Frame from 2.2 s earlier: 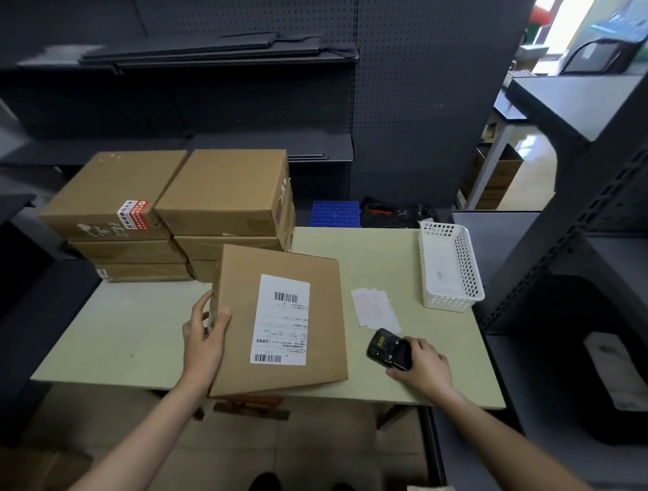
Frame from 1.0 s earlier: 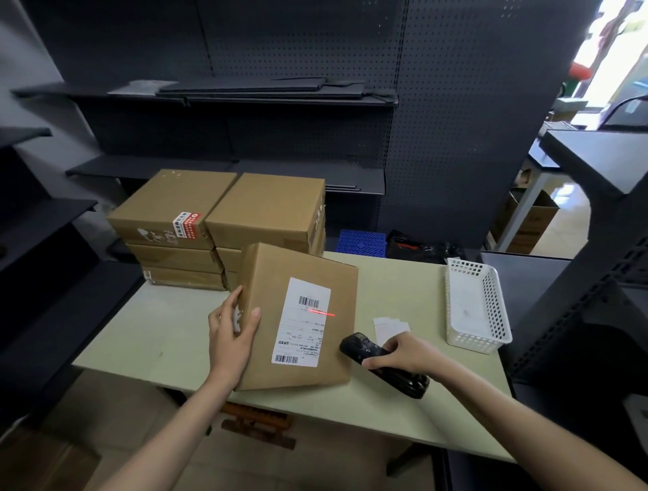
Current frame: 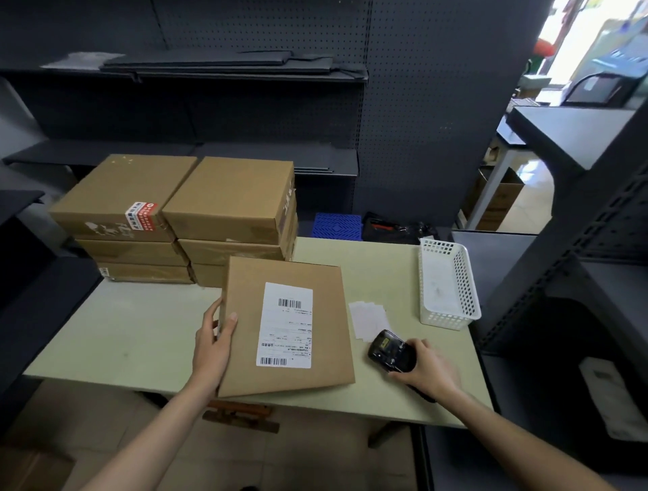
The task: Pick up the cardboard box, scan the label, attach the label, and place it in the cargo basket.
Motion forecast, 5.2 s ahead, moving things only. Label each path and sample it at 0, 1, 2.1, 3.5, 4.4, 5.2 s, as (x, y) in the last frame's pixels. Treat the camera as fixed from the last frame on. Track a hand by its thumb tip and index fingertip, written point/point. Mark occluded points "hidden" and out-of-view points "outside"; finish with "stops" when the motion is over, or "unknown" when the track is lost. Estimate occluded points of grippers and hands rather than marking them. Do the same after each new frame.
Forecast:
flat cardboard box with shipping label: (287, 326) (286, 328) (278, 343) stops
black handheld barcode scanner: (402, 361) (384, 364) stops
small white sticker with red stamp: (370, 321) (370, 321) (363, 316) (341, 282) (280, 288) (293, 290)
left hand: (235, 311)/(226, 297) (235, 306)/(233, 297) (242, 316)/(227, 296) (250, 310)/(245, 299) (287, 273)/(280, 280) (286, 285)/(285, 286)
right hand: (386, 372)/(404, 345) (339, 329)/(352, 317) (360, 323)/(365, 322) (343, 288)/(342, 294) (308, 272)/(304, 273) (311, 273)/(309, 275)

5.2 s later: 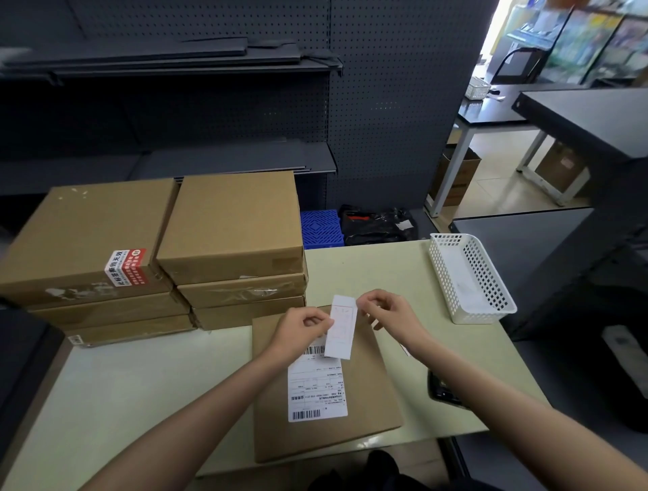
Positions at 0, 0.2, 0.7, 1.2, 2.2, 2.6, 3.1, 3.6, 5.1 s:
small white sticker with red stamp: (341, 327) (342, 323) (350, 305) (350, 306) (337, 340) (334, 337) (339, 317) (444, 301) (402, 285)
white sticker backing paper: hidden hidden hidden hidden hidden (367, 331) (414, 335) (453, 349) hidden
left hand: (332, 323)/(333, 324) (333, 319)/(334, 321) (333, 332)/(334, 331) (335, 335)/(337, 335) (331, 337)/(333, 340) (311, 338)/(313, 341) (329, 320)/(331, 324) (430, 301)/(434, 303) (389, 294)/(385, 292)
right hand: (358, 303)/(357, 306) (344, 321)/(352, 334) (353, 304)/(355, 315) (353, 304)/(359, 318) (344, 337)/(345, 338) (388, 325)/(389, 331) (435, 337)/(433, 330) (469, 346)/(472, 347) (418, 269)/(421, 276)

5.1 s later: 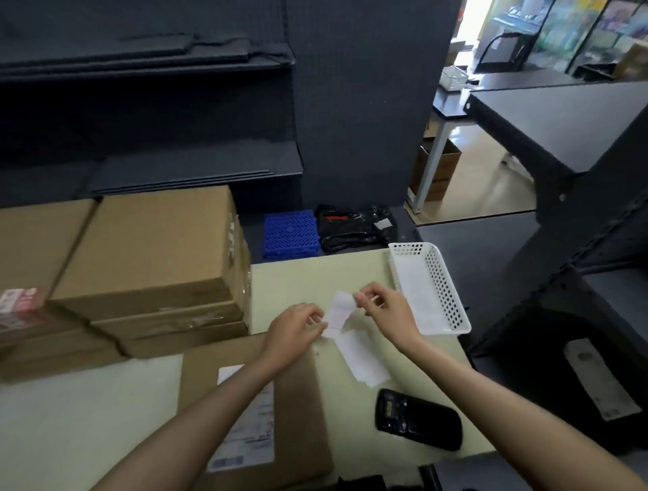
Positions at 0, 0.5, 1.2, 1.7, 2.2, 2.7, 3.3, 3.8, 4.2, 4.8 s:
flat cardboard box with shipping label: (258, 415) (258, 415) (258, 415) (258, 415) (258, 415) (258, 415) (258, 415) (258, 415) (259, 421) (254, 446)
small white sticker with red stamp: (338, 313) (270, 333) (243, 344) (244, 345) (242, 345) (245, 346) (246, 348) (237, 359) stops
left hand: (326, 322)/(322, 320) (251, 334)/(250, 336) (223, 336)/(221, 341) (226, 334)/(222, 340) (222, 338)/(220, 334) (224, 364)/(231, 346) (225, 367)/(231, 353) (203, 375)/(193, 350) (192, 397)/(170, 375) (171, 462)/(165, 438)
right hand: (354, 295)/(358, 303) (292, 330)/(298, 333) (269, 341)/(268, 347) (270, 342)/(275, 348) (268, 343)/(276, 348) (261, 361)/(262, 339) (261, 364)/(264, 343) (290, 362)/(296, 335) (304, 372)/(312, 353) (308, 390)/(303, 378)

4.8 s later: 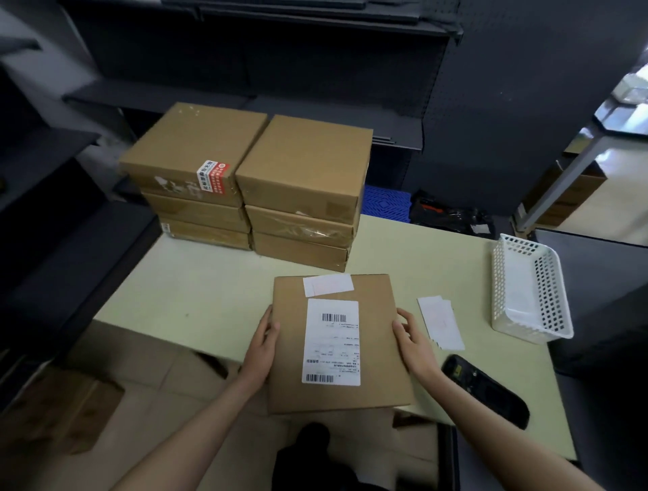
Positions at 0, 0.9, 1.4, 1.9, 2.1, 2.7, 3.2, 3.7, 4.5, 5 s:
flat cardboard box with shipping label: (337, 342) (143, 319) outside outside outside outside outside outside outside outside
left hand: (278, 324)/(274, 308) (10, 341)/outside outside unknown
right hand: (395, 319)/(392, 308) (225, 252)/(220, 239) outside outside outside outside outside outside outside outside

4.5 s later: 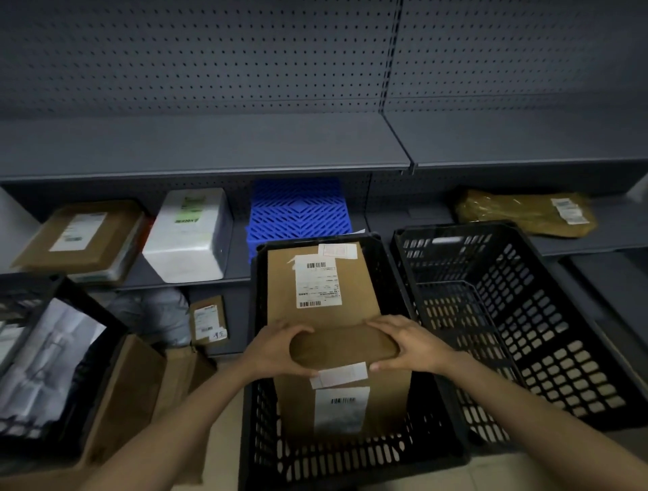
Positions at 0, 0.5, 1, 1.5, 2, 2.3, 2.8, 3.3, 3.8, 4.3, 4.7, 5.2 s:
flat cardboard box with shipping label: (344, 380) (334, 373) (334, 375) (367, 378) (367, 378) (367, 378) hidden hidden hidden hidden hidden hidden
left hand: (321, 376)/(315, 330) (313, 390)/(308, 338) (315, 374)/(320, 338) (396, 347)/(398, 341) (606, 467)/(597, 460) outside outside unknown
right hand: (369, 366)/(364, 318) (358, 383)/(356, 330) (361, 379)/(353, 340) (439, 349)/(428, 339) outside outside unknown

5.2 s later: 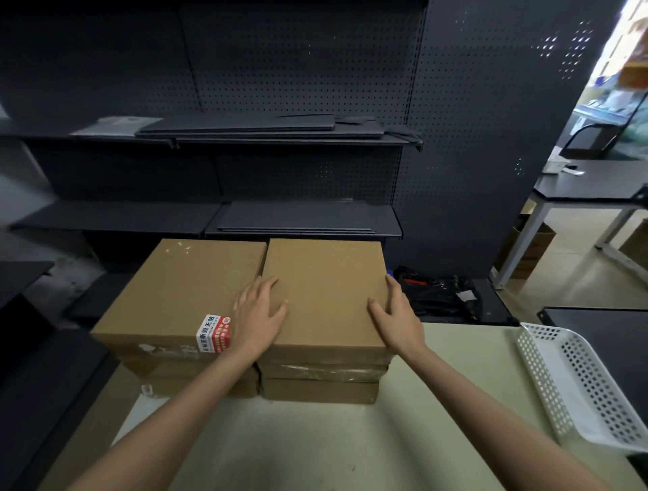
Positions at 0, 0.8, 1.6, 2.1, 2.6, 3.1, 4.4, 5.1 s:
cardboard box with torn label scraps: (325, 299) (314, 419) outside outside outside outside outside (393, 486)
left hand: (285, 298)/(274, 274) (238, 433)/(218, 391) outside outside outside/(194, 474) outside outside/(335, 453) outside/(348, 450)
right hand: (371, 297)/(390, 273) (389, 440)/(414, 392) outside outside outside outside/(369, 483) (454, 489)/(458, 464) (449, 475)/(450, 455)

